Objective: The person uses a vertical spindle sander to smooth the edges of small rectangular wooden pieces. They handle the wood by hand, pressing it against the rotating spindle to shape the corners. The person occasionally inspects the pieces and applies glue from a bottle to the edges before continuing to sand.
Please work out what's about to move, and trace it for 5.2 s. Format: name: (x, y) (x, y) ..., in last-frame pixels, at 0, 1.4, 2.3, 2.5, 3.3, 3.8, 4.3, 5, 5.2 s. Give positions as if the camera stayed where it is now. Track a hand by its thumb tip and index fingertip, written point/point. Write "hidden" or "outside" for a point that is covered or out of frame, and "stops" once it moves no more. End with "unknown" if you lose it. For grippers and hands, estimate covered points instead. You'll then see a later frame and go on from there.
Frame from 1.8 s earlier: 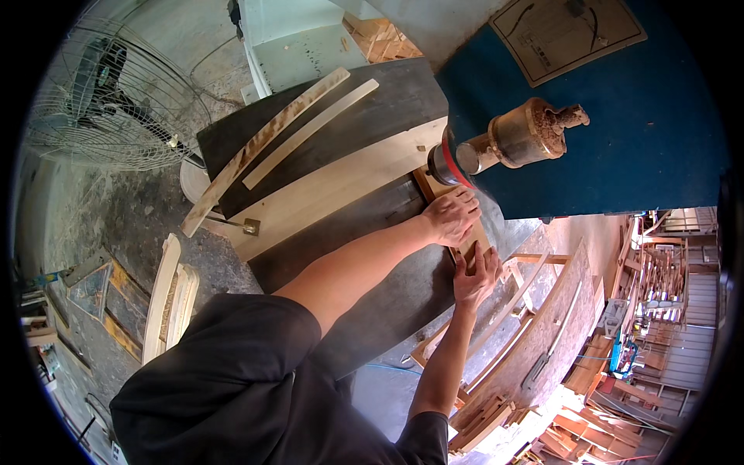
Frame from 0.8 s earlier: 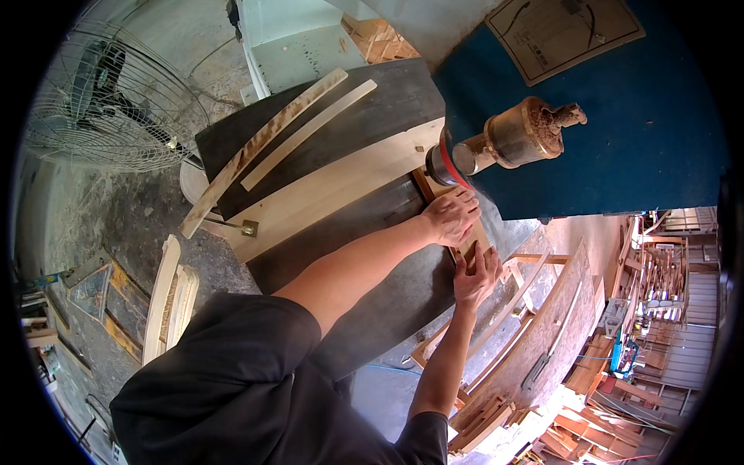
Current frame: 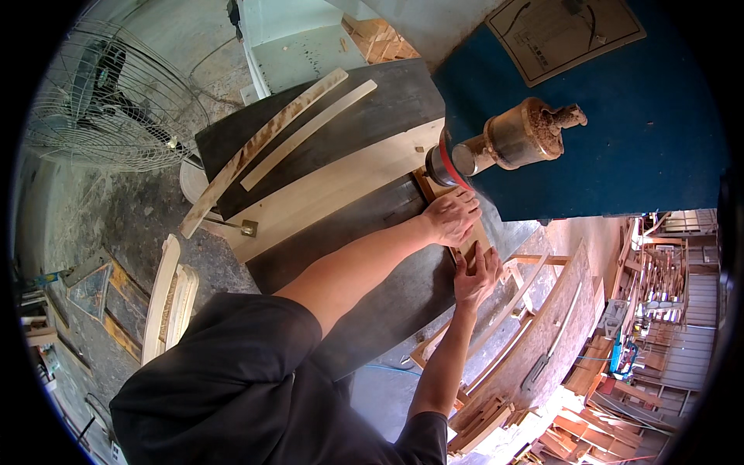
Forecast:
rectangular brown wooden piece: (455, 214) (383, 285) (403, 242) (406, 238) (430, 228) (431, 227) (432, 226) (436, 223) (438, 222)
left hand: (469, 229)/(470, 217) (401, 317)/(421, 307) (416, 263)/(430, 252) (424, 263)/(434, 250) (446, 249)/(450, 241) (446, 249)/(453, 237) (448, 248)/(453, 237) (452, 245)/(458, 234) (454, 243)/(459, 233)
right hand: (462, 257)/(480, 244) (424, 321)/(436, 298) (403, 296)/(425, 276) (409, 290)/(431, 271) (430, 276)/(451, 258) (432, 276)/(453, 257) (434, 275)/(454, 257) (440, 272)/(460, 255) (441, 271)/(461, 255)

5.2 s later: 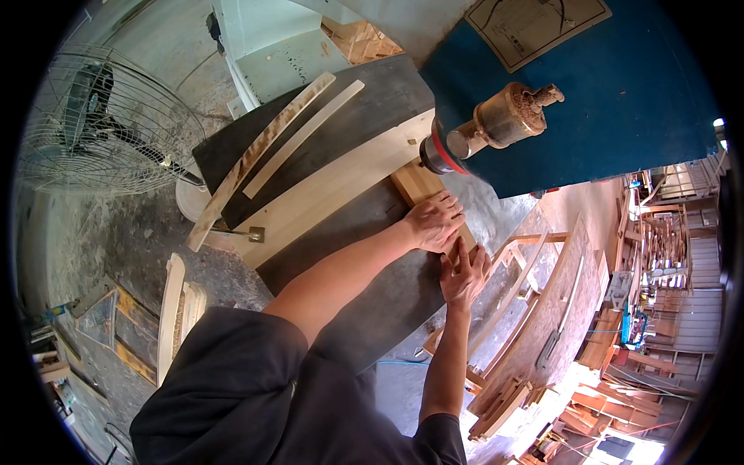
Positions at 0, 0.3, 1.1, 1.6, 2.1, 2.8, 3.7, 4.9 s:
rectangular brown wooden piece: (437, 210) (438, 210) (440, 207) (442, 206) (444, 205) (448, 203) stops
left hand: (455, 229)/(458, 218) (455, 229)/(459, 218) (457, 226)/(460, 218) (460, 225)/(463, 215) (462, 223)/(466, 212) (465, 221)/(468, 211) (466, 220)/(470, 209) (469, 217)/(474, 206)
right hand: (445, 258)/(462, 240) (446, 256)/(463, 239) (447, 254)/(465, 234) (451, 252)/(467, 233) (452, 251)/(468, 232) (457, 247)/(472, 229) (460, 245)/(475, 227) (462, 242)/(477, 225)

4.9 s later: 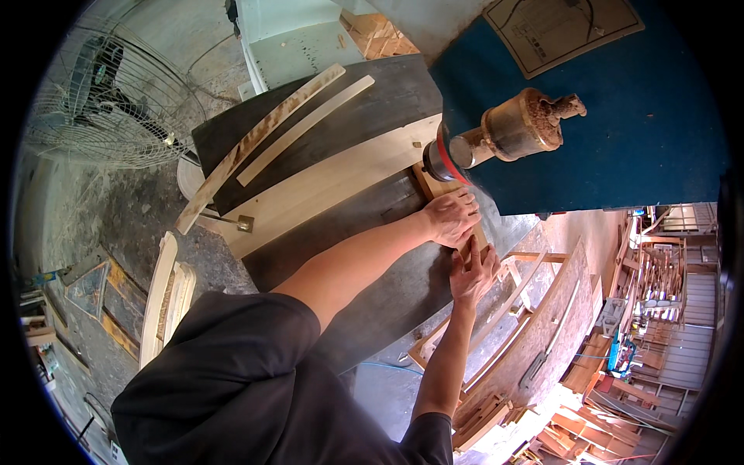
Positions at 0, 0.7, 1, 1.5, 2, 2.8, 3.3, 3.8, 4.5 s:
rectangular brown wooden piece: (452, 209) (453, 209) (454, 208) (454, 209) (460, 214) (399, 284) (395, 287) (395, 292) (406, 257)
long wooden strip with dark marks: (248, 142) (248, 142) (248, 142) (248, 142) (248, 142) (283, 116) (262, 104) (336, 203) (350, 197)
left hand: (468, 228)/(474, 218) (469, 227)/(476, 217) (469, 227)/(474, 217) (470, 226)/(477, 216) (473, 229)/(476, 221) (256, 143)/(249, 132) (227, 148)/(223, 139) (272, 239)/(282, 224) (307, 221)/(324, 202)
right hand: (458, 253)/(475, 238) (459, 253)/(476, 237) (458, 253)/(476, 237) (459, 252)/(477, 235) (459, 253)/(477, 238) (391, 318)/(415, 302) (382, 313)/(408, 297) (365, 283)/(392, 265) (375, 238)/(400, 219)

